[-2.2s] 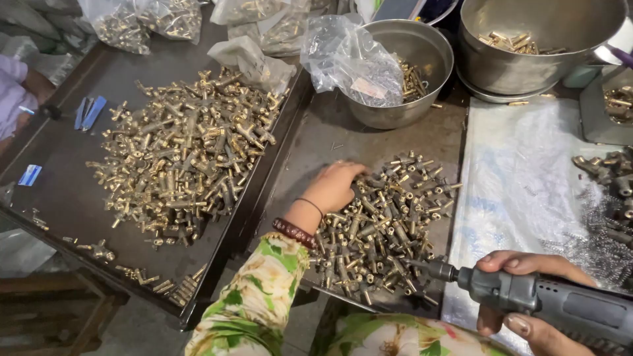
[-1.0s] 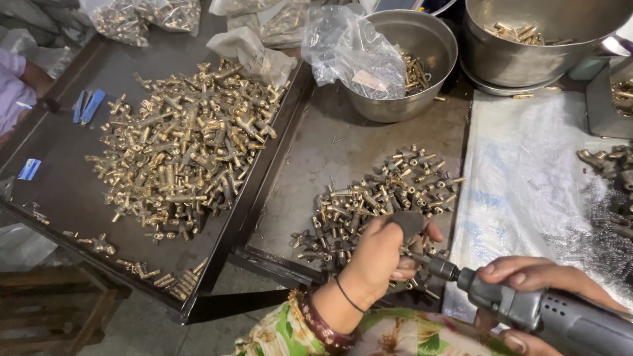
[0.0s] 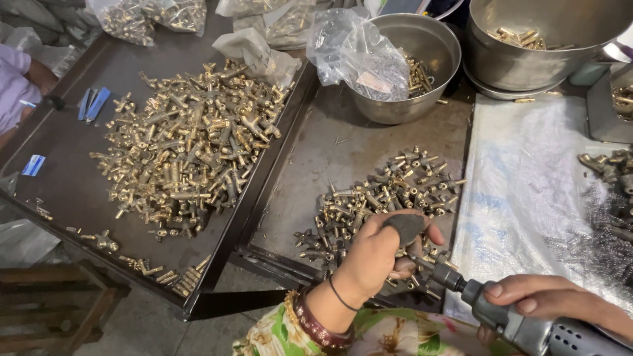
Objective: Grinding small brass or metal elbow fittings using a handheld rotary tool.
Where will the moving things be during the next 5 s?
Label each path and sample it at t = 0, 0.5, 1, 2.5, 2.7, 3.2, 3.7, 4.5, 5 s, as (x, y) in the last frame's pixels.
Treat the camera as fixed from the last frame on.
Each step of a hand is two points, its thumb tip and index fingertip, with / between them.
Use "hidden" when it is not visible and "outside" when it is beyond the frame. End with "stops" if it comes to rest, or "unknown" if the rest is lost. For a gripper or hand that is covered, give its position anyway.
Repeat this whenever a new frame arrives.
grey handheld rotary tool: (542, 334) (543, 339) (543, 345) (531, 304) (546, 314) (515, 342) (509, 326) (553, 296) (554, 334)
small brass elbow fitting: (405, 252) (404, 253) (408, 255) (398, 246) (399, 248) (421, 256) (418, 253) (398, 246) (403, 258)
left hand: (412, 222)/(428, 236) (412, 217)/(433, 237) (416, 225)/(437, 241) (401, 213)/(415, 238) (400, 209)/(421, 245) (430, 229)/(447, 255) (434, 237)/(451, 261) (403, 216)/(426, 232) (415, 234)/(437, 247)
right hand: (555, 320)/(521, 304) (552, 337)/(520, 312) (545, 340)/(518, 322) (492, 322)/(500, 271) (507, 333)/(515, 282) outside/(529, 341) (512, 338)/(515, 328) (523, 319)/(532, 266) (548, 325)/(531, 318)

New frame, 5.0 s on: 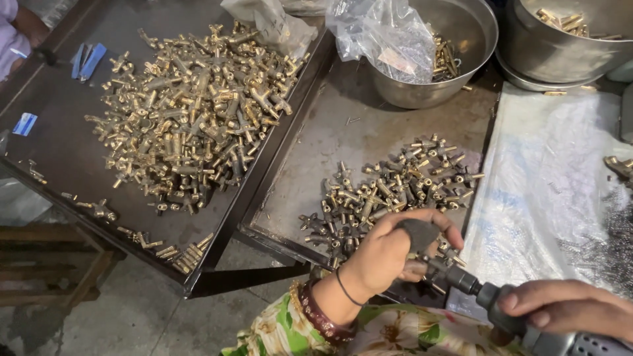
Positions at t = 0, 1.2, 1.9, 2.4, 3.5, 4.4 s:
grey handheld rotary tool: (564, 340) (615, 297) (584, 310) (583, 298) (572, 293) (595, 303)
small brass elbow fitting: (419, 255) hidden (424, 239) (424, 243) (446, 245) (426, 241)
left hand: (435, 231)/(457, 247) outside/(575, 256) (424, 201)/(455, 233) (421, 220)/(446, 217) (499, 276)/(500, 232) (422, 210)/(449, 224)
right hand: (558, 331)/(541, 322) (559, 291)/(569, 260) (540, 327)/(558, 275) (549, 321)/(553, 266) (489, 293)/(498, 252) (552, 316)/(576, 263)

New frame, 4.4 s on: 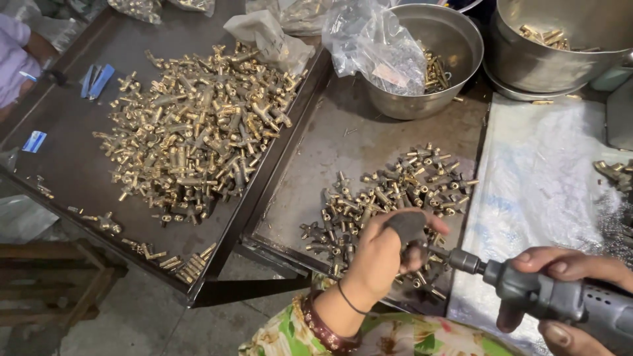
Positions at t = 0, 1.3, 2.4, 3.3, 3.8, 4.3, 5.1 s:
grey handheld rotary tool: (579, 303) (561, 298) (544, 306) (514, 346) (534, 337) (503, 346) (484, 333)
small brass elbow fitting: hidden hidden (408, 243) (414, 256) (411, 254) (415, 257) (415, 259)
left hand: (413, 217)/(439, 230) (328, 165)/(332, 157) (404, 204)/(422, 239) (418, 229)/(432, 251) (414, 220)/(434, 244) (418, 229)/(437, 244) (422, 226)/(437, 249)
right hand: (540, 317)/(559, 265) (529, 318)/(534, 270) (503, 323)/(516, 275) (523, 337)/(495, 327) (548, 333)/(511, 313) (511, 349)/(502, 337) outside/(488, 355)

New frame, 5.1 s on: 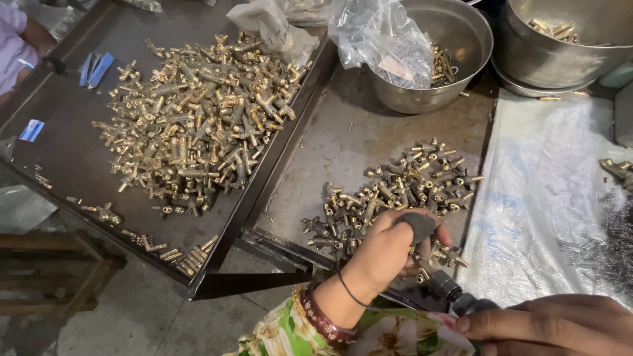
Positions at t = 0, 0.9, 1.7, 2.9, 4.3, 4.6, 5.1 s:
grey handheld rotary tool: (490, 326) (513, 340) (499, 333) (529, 305) (527, 294) (524, 292) (517, 291)
small brass elbow fitting: (419, 252) (278, 115) hidden hidden hidden hidden hidden
small brass elbow fitting: hidden hidden hidden hidden hidden (317, 197) (384, 241)
left hand: (427, 219)/(442, 242) (267, 140)/(296, 126) (319, 200)/(347, 184) (399, 212)/(412, 240) (317, 237)/(342, 230) (314, 206)/(324, 189) (382, 210)/(390, 230)
right hand: (492, 355)/(494, 349) (522, 319)/(493, 311) (527, 280)/(480, 296) (494, 317)/(503, 274) (494, 317)/(504, 267) (488, 312)/(498, 265) (485, 309)/(496, 264)

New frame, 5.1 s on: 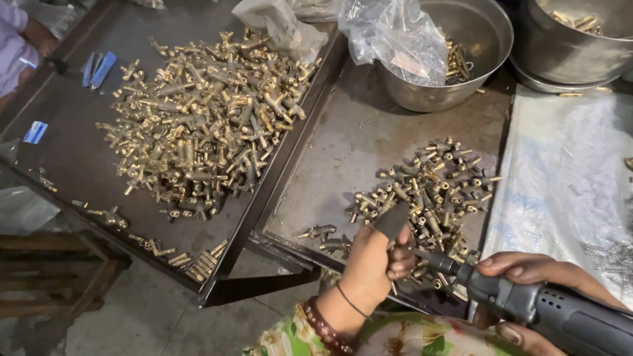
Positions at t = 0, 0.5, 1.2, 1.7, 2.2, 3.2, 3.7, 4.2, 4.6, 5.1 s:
grey handheld rotary tool: (536, 305) (536, 312) (554, 285) (558, 310) (535, 323) (484, 323) (483, 322) (484, 324) (492, 334) (488, 348)
small brass elbow fitting: (395, 247) (402, 243) (407, 240) (403, 234) (410, 240) (420, 259) (423, 258) (426, 261) (307, 147) hidden
left hand: (393, 216)/(400, 236) (397, 208)/(421, 238) (385, 215)/(410, 221) (385, 204)/(405, 216) (396, 207)/(418, 225) (415, 228)/(433, 239) (416, 235)/(436, 241) (416, 243)/(439, 249) (260, 159)/(295, 147) (301, 252)/(300, 228)
right hand: (501, 321)/(513, 275) (499, 327)/(505, 281) (521, 301)/(526, 255) (513, 320)/(531, 271) (491, 335)/(512, 287) outside/(487, 353) outside/(472, 349) outside/(469, 340) (505, 354)/(489, 337) (511, 348)/(482, 333)

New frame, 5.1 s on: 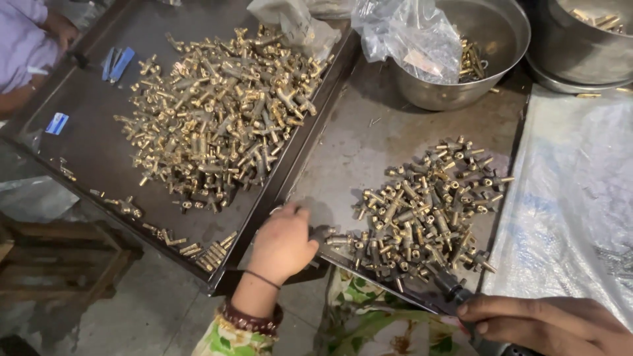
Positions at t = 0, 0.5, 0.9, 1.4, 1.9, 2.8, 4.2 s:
grey handheld rotary tool: (494, 341) (498, 340) (495, 338) (517, 333) (556, 313) (547, 334) (530, 318)
small brass elbow fitting: hidden (338, 216) (348, 203) (338, 203) (409, 244) (415, 249) hidden
left hand: (309, 242)/(308, 218) (315, 219)/(312, 208) (341, 221)/(337, 204) (338, 190)/(347, 187) (410, 209)/(422, 239) (417, 222)/(436, 238) (329, 216)/(340, 186)
right hand: (519, 342)/(489, 326) (522, 345)/(486, 323) (522, 291)/(482, 304) (528, 345)/(499, 314) (516, 324)/(535, 279) (589, 306)/(561, 285) (527, 304)/(518, 287)

